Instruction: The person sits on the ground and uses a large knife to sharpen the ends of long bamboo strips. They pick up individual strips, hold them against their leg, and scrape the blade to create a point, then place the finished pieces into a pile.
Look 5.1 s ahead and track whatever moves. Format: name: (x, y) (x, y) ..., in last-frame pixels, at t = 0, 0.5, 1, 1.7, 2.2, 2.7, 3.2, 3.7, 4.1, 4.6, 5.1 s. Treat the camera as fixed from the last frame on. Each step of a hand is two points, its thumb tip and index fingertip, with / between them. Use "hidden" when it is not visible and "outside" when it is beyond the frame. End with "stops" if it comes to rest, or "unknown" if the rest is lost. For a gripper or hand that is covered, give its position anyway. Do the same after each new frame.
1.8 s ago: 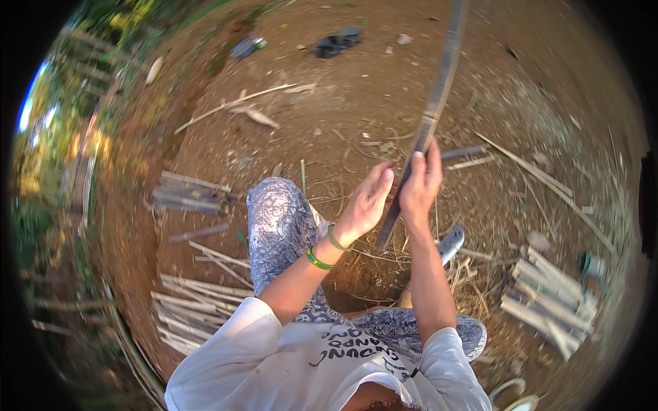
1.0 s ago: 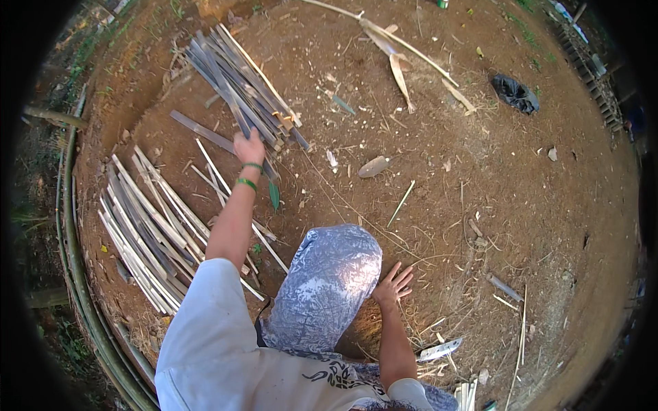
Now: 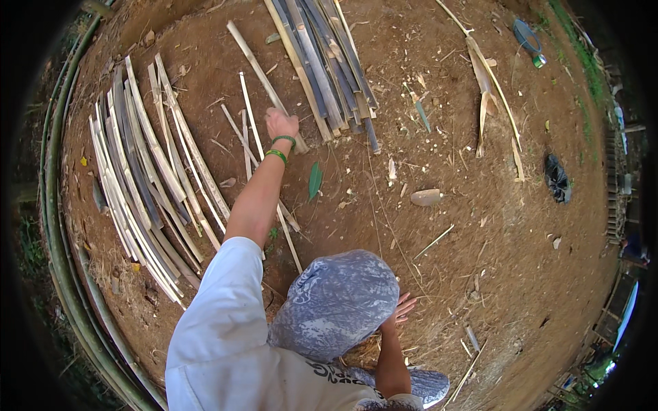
flat brown bamboo slat: (267, 87) (279, 94) (474, 129) (509, 389) (350, 377) (261, 366) (252, 368) stops
long tan bamboo strip: hidden hidden hidden outside outside outside outside outside outside (315, 401) outside
left hand: (295, 116)/(276, 111) (282, 107)/(293, 110) (474, 155)/(471, 165) outside/(476, 402) (387, 294)/(386, 287) (400, 300)/(397, 293) (398, 291)/(396, 285) (398, 286)/(396, 279) (401, 282)/(398, 276) (399, 290)/(397, 283) (397, 300)/(395, 293)
right hand: (374, 298)/(410, 294) (370, 297)/(408, 295) (428, 273)/(429, 260) outside (308, 384)/(299, 383) (237, 359)/(228, 358) (270, 360)/(275, 372) (303, 384)/(304, 386) (316, 403)/outside (304, 361)/(298, 361) (294, 403)/(302, 410)

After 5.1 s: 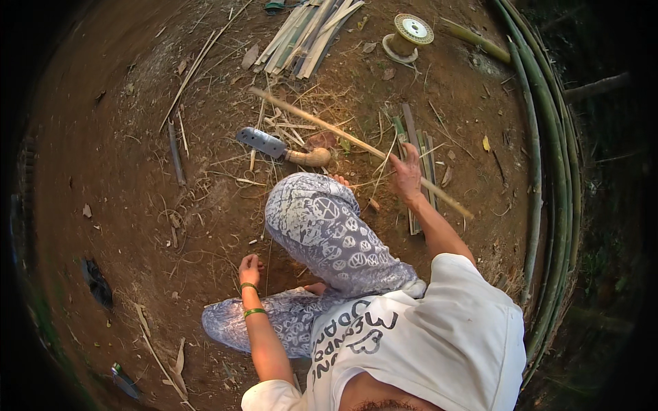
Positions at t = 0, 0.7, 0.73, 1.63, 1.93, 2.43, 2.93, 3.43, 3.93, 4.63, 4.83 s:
long tan bamboo strip: (368, 148) (327, 37) (322, 39) (314, 32) (319, 28) (317, 28) (323, 28) (304, 13) (99, 248) (188, 352) (195, 359)
blue-black bamboo strip: hidden hidden hidden (312, 21) (312, 21) (312, 21) (319, 25) (298, 17) (101, 269) outside outside
left hand: (254, 254)/(256, 255) (253, 249)/(254, 250) (253, 249)/(254, 250) (258, 285)/(259, 286) (269, 292)/(270, 294) (273, 292)/(274, 294) (274, 295)/(275, 296) (259, 271)/(259, 270) (146, 255)/(146, 246) (298, 410)/(291, 402) outside/(296, 406)
right hand: (396, 165)/(392, 154) (407, 73)/(411, 67) (400, 75)/(404, 68) (323, 37)/(323, 39) (323, 35)/(322, 35) (308, 45)/(320, 40) (312, 50)/(326, 47) (298, 55)/(309, 49) (153, 218)/(139, 212) (197, 300)/(190, 299) (206, 301)/(197, 301)

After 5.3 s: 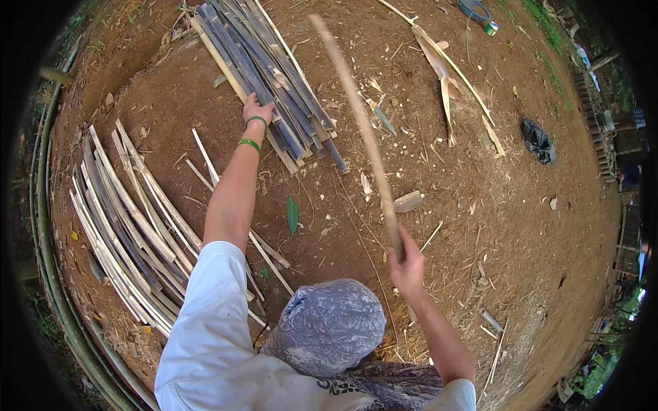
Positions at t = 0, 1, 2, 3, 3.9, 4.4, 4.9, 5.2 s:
long tan bamboo strip: (376, 164) (271, 86) (264, 82) stops
narrow pale bamboo stick: (220, 186) (220, 186) (230, 141) (506, 295) (492, 310) (492, 310) (492, 310) hidden
short narrow tan bamboo stick: (213, 189) (213, 189) (251, 150) hidden (361, 180) hidden hidden hidden
left hand: (272, 101)/(253, 94) (251, 181)/(231, 172) (267, 210)/(269, 210) (273, 211)/(260, 203) (339, 222)/(340, 223) (402, 229)/(405, 208) (323, 235)/(310, 201) (331, 226)/(315, 200)
right hand: (392, 249)/(400, 226) (306, 148)/(309, 122) (298, 272)/(300, 249) (521, 284)/(515, 279) (392, 333)/(395, 326) (452, 317)/(453, 319) (466, 249)/(471, 245) (406, 162)/(406, 153)

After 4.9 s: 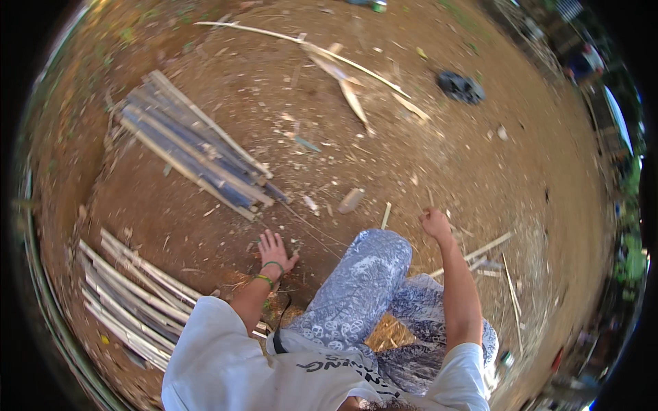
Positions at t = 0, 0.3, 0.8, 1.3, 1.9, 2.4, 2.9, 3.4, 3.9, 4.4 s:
wide tan bamboo strip: (167, 280) (167, 280) (167, 280) (186, 279) (190, 170) (211, 156) (194, 169) stops
dark bamboo strip with shaved end: hidden hidden (165, 298) (165, 298) (165, 298) (184, 304) (183, 302) (190, 266) (193, 253) (189, 245)
thin white bamboo stick: hidden hidden (165, 299) (165, 299) (165, 299) (183, 300) (179, 299) (198, 257) (200, 209) (194, 225)
thin pale bamboo splint: hidden hidden (140, 291) (140, 291) (140, 291) (147, 284) (152, 296) (157, 275) stops
left hand: (297, 256)/(275, 234) (299, 247)/(279, 231) (232, 299)/(214, 308) (229, 297)/(225, 289) (237, 294)/(220, 293) (227, 322)/(211, 320) (218, 318)/(214, 318) (214, 280)/(220, 271) (234, 267)/(235, 262) (236, 266)/(231, 261)
right hand: (421, 217)/(425, 211) (329, 175)/(328, 166) (219, 243)/(217, 240) (219, 287)/(219, 287) (200, 183)/(199, 173) (223, 152)/(220, 147) (214, 276)/(217, 275) (219, 275)/(217, 274) (223, 223)/(216, 213) (245, 256)/(242, 261)

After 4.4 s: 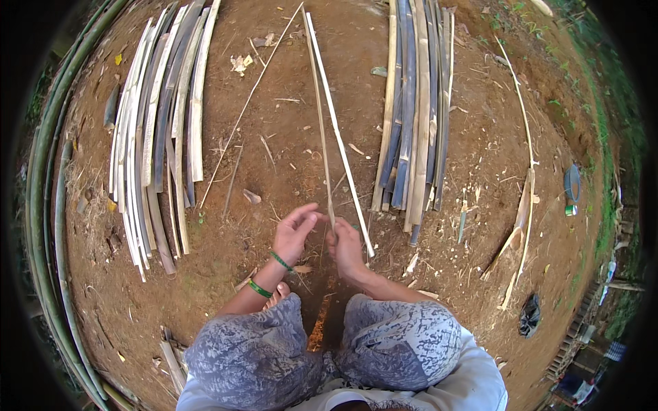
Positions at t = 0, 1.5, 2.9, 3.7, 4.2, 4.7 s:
dark bamboo strip with shaved end: (325, 149) (432, 113) hidden hidden hidden hidden
thin white bamboo stick: (337, 136) (337, 136) (505, 222) (491, 330) stops
thin pale bamboo splint: (247, 104) (267, 120) (504, 214) (486, 317) stops
wide grey bamboo strip with pale underside: (197, 90) (197, 90) (198, 78) (329, 124) (422, 122) (425, 109)
left hand: (311, 216)/(312, 205) (263, 189)/(263, 185) (208, 156)/(193, 147) (320, 216)/(333, 213) (250, 187)/(248, 180) (183, 177)/(163, 172)
right hand: (333, 225)/(321, 221) (417, 172)/(429, 157) (442, 276)/(443, 272) (344, 198)/(344, 178) (412, 166)/(430, 150) (409, 164)/(421, 149)

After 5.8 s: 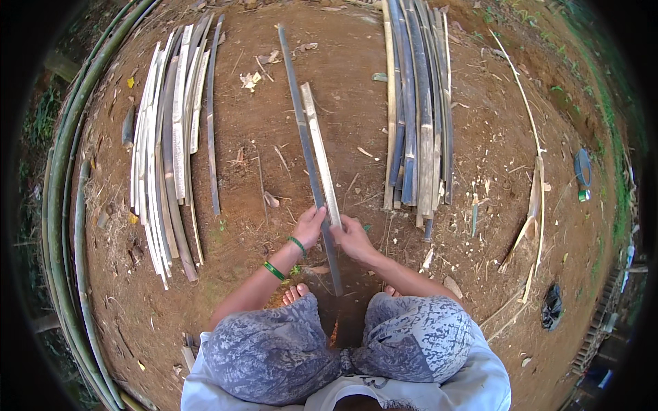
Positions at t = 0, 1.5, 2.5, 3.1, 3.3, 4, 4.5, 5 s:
long blue-grey bamboo strip: (311, 164) (428, 118) hidden hidden hidden hidden hidden hidden
short pale bamboo slat: (321, 156) (342, 174) (322, 205) stops
narrow dark bamboo strip: (211, 115) (216, 112) (438, 140) (459, 116) (440, 104) stops
grey bamboo strip with tan underside: hidden hidden hidden hidden hidden (193, 128) (281, 159) (406, 118)
left hand: (321, 206)/(328, 203) (225, 188)/(215, 179) (341, 228)/(338, 206) (218, 192)/(207, 179) (196, 193)/(180, 185) (196, 180)/(191, 177) (336, 258)/(323, 230) (195, 220)/(172, 216)
right hand: (332, 224)/(330, 219) (365, 207)/(370, 189) (410, 175)/(415, 164) (452, 151)/(459, 142) (447, 152)/(458, 144) (424, 159)/(425, 148) (323, 216)/(320, 210) (425, 196)/(423, 189)

